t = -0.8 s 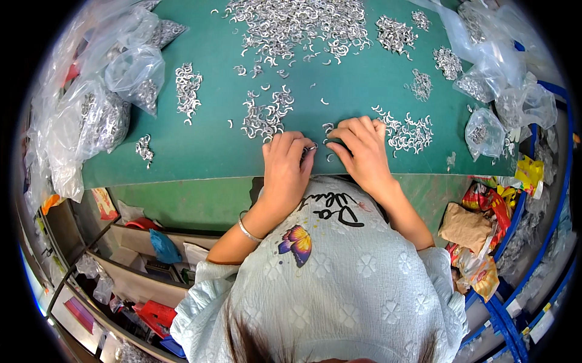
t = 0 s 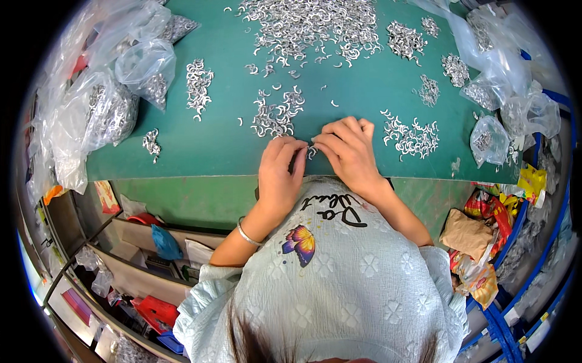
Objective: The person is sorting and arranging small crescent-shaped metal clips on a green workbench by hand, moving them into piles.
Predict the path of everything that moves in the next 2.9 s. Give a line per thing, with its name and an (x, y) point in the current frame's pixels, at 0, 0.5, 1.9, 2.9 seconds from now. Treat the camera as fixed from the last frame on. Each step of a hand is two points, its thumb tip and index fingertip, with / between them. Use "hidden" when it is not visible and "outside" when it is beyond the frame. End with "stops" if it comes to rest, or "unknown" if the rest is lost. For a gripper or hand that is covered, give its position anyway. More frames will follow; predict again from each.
small crescent metal clip: (312, 142) (409, 104) hidden hidden
small stack of crescent metal clips: (311, 152) (311, 152) (344, 133) hidden
left hand: (302, 151)/(302, 144) (312, 156)/(314, 147) (316, 154)/(320, 143) (322, 163)/(326, 144)
right hand: (319, 147)/(320, 140) (412, 105)/(410, 102) (348, 138)/(350, 127) (345, 148)/(342, 137)

